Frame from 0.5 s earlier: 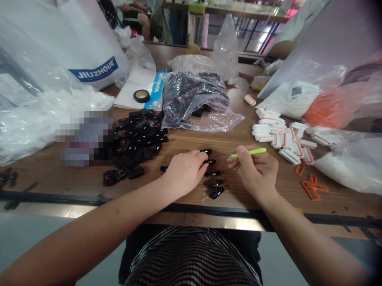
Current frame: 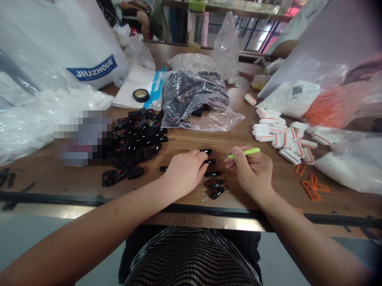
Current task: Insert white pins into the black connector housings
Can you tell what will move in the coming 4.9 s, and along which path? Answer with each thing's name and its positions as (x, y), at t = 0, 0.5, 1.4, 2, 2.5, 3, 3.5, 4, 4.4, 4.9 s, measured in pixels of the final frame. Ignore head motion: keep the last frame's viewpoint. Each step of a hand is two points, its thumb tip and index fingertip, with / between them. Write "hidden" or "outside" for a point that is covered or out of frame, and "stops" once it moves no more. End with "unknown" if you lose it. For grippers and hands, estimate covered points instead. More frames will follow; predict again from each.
green-handled awl: (241, 153) (249, 140) (235, 141) (231, 142) (236, 142) (235, 142) (244, 140) (239, 142) (235, 143) (234, 144)
left hand: (206, 164)/(204, 163) (208, 168)/(204, 164) (202, 154)/(204, 152) (203, 154)/(204, 152) (202, 153)/(204, 152) (202, 154)/(204, 152) (201, 154)/(204, 152) (203, 156)/(207, 153) stops
right hand: (234, 149)/(228, 155) (240, 132)/(233, 143) (229, 134)/(223, 142) (223, 139)/(219, 147) (230, 136)/(223, 144) (229, 137)/(223, 144) (238, 133)/(231, 141) (231, 138)/(225, 145) stops

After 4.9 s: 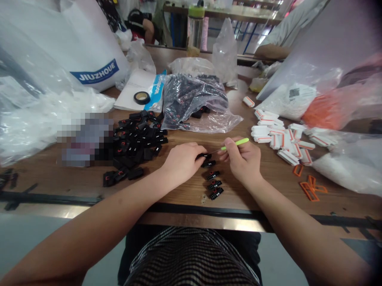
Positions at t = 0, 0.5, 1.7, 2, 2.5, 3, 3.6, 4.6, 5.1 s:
green-handled awl: (233, 145) (260, 137) (290, 170) stops
handful of black connector housings: hidden hidden hidden hidden hidden hidden (178, 116) (202, 125) (211, 134)
left hand: (203, 157)/(207, 154) (201, 156)/(205, 152) (188, 154)/(191, 153) (207, 155)/(212, 154) (205, 152)/(208, 152) (204, 152)/(208, 152) (205, 152)/(208, 151) (204, 151)/(207, 151) (201, 150)/(204, 149)
right hand: (227, 139)/(222, 146) (253, 130)/(244, 138) (271, 157)/(264, 152) (198, 117)/(193, 106) (171, 119)/(170, 98) (175, 123)/(172, 110) (171, 126)/(162, 112) (190, 127)/(189, 123) (230, 122)/(224, 123)

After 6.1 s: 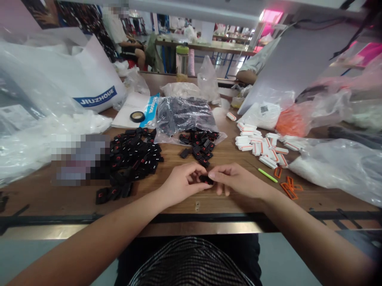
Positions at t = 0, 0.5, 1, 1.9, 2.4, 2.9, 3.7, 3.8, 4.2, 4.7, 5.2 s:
black connector housing: (207, 180) (205, 181) (203, 191) (203, 190) (202, 191) (201, 190) (201, 190) (201, 191) (204, 189) stops
left hand: (210, 187)/(207, 177) (208, 188)/(213, 172) (206, 193)/(211, 190) (204, 193)/(203, 190) stops
right hand: (208, 176)/(207, 185) (206, 177)/(206, 187) (241, 166)/(239, 166) (244, 166)/(243, 168) (210, 188)/(210, 192) (208, 189)/(206, 194) (211, 191)/(206, 189) (210, 193)/(205, 193) (235, 165)/(234, 168) stops

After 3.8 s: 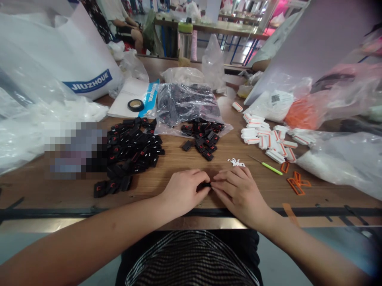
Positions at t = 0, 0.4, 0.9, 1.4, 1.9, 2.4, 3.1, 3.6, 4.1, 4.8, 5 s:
black connector housing: hidden hidden hidden hidden hidden hidden (213, 158) (202, 170) (203, 170) (203, 172) (203, 173)
left hand: (207, 188)/(208, 186) (208, 187)/(208, 186) (208, 187)/(207, 186) (208, 187)/(208, 185) (208, 187)/(207, 186) (207, 187)/(207, 185) (209, 192)/(208, 188) (201, 174)/(206, 168) (200, 173)/(206, 169) (202, 174)/(207, 171) (202, 176)/(205, 171)
right hand: (215, 188)/(210, 188) (241, 159)/(240, 162) (243, 156)/(241, 160) (240, 156)/(240, 160) (212, 183)/(213, 186) (214, 188)/(209, 188) (207, 160)/(215, 162) (205, 167)/(208, 177) (235, 159)/(233, 160) (238, 156)/(236, 158) (236, 158)/(236, 160)

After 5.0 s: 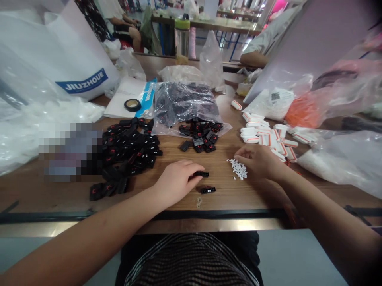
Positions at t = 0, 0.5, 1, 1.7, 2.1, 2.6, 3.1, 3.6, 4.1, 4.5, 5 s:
right hand: (235, 157)/(235, 160) (208, 174)/(209, 176) (208, 174)/(209, 177) (207, 175)/(205, 177) (207, 178)/(206, 181) (244, 162)/(242, 165) (250, 161)/(247, 163) (250, 161)/(249, 163) (226, 169)/(225, 173) (210, 175)/(209, 178) (206, 177)/(208, 181)

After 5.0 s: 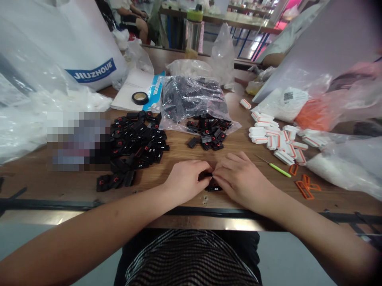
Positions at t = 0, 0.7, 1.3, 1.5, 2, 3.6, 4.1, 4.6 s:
black connector housing: (207, 174) (212, 179) stops
black connector housing: hidden (220, 145) (210, 158) (208, 159) (207, 160) (207, 168) stops
left hand: (209, 178)/(210, 176) (208, 182)/(211, 180) (206, 164)/(210, 160) (206, 160)/(210, 161) (206, 161)/(206, 158) (206, 170)/(210, 166) stops
right hand: (215, 175)/(216, 179) (223, 149)/(220, 144) (213, 162)/(210, 160) (211, 162)/(207, 160) (207, 165)/(202, 158) (253, 163)/(251, 165) (261, 164)/(255, 163) (259, 165)/(259, 170)

